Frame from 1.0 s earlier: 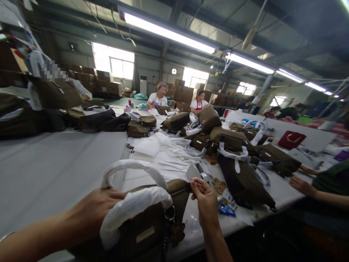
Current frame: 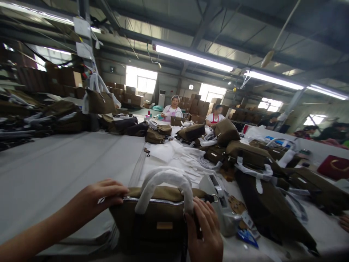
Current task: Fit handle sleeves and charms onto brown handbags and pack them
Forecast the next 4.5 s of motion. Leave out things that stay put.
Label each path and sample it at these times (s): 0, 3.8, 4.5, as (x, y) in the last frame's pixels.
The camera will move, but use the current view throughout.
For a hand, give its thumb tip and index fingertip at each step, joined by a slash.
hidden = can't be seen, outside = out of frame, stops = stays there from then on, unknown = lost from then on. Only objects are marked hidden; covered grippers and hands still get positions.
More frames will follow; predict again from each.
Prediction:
brown handbag with white-wrapped handles: (155, 222) (167, 201) (161, 212)
white serrated plastic handle tie: hidden (197, 188) (177, 188)
left hand: (121, 197)/(128, 193) (174, 170)/(165, 168) (182, 182)/(174, 180)
right hand: (189, 215)/(190, 203) (194, 170)/(192, 173) (203, 190)/(199, 184)

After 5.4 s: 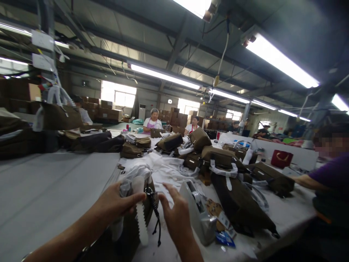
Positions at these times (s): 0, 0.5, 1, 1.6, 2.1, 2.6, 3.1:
brown handbag with white-wrapped handles: (120, 233) (108, 231) (120, 252) outside stops
white serrated plastic handle tie: (140, 210) (146, 218) (146, 218) (147, 216) (141, 186) (136, 192) (131, 192)
left hand: (150, 192)/(137, 196) (137, 163)/(132, 179) (135, 194)/(139, 168) (143, 183)/(140, 189) (138, 181)/(142, 173) (132, 185)/(143, 173) (134, 175)/(132, 158)
right hand: (160, 195)/(162, 184) (146, 211)/(144, 215) (143, 198)/(134, 207) (152, 221)/(148, 204) (142, 189)/(136, 200) (137, 189)/(130, 197) (137, 204)/(123, 206)

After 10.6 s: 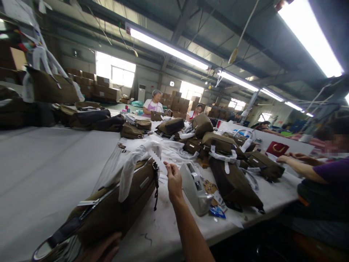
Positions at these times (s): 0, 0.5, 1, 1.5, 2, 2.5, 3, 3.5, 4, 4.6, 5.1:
brown handbag with white-wrapped handles: hidden (114, 199) (123, 215) (122, 207) stops
white serrated plastic handle tie: (157, 160) (118, 193) stops
brown bag charm with ring and cord: (156, 178) (156, 178) (156, 178) (158, 232) (159, 226) (159, 227) (159, 227) (158, 224) (157, 223) (158, 228) (164, 233)
right hand: (167, 163)/(164, 165) (167, 172)/(162, 174) (177, 214)/(171, 210) (176, 228)/(169, 224) (179, 223)/(172, 215) (182, 224)/(174, 216) (173, 223)/(167, 216) (167, 217)/(164, 210) (171, 217)/(166, 210) (190, 235)/(188, 227) (179, 230)/(174, 219)

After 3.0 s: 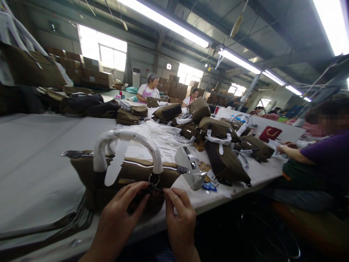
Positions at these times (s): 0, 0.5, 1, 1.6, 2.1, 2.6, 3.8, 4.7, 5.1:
left hand: (147, 195)/(147, 185) (147, 190)/(149, 181) (149, 179)/(147, 179) (142, 180)/(143, 182) (159, 199)/(165, 195) (161, 200)/(165, 192) (159, 200)/(163, 193) stops
right hand: (169, 194)/(164, 189) (163, 190)/(160, 184) (166, 189)/(162, 184) (183, 201)/(181, 196) (174, 198)/(169, 190) (169, 197)/(165, 197) (170, 199)/(165, 193) (169, 197)/(165, 194) (165, 201)/(163, 198)

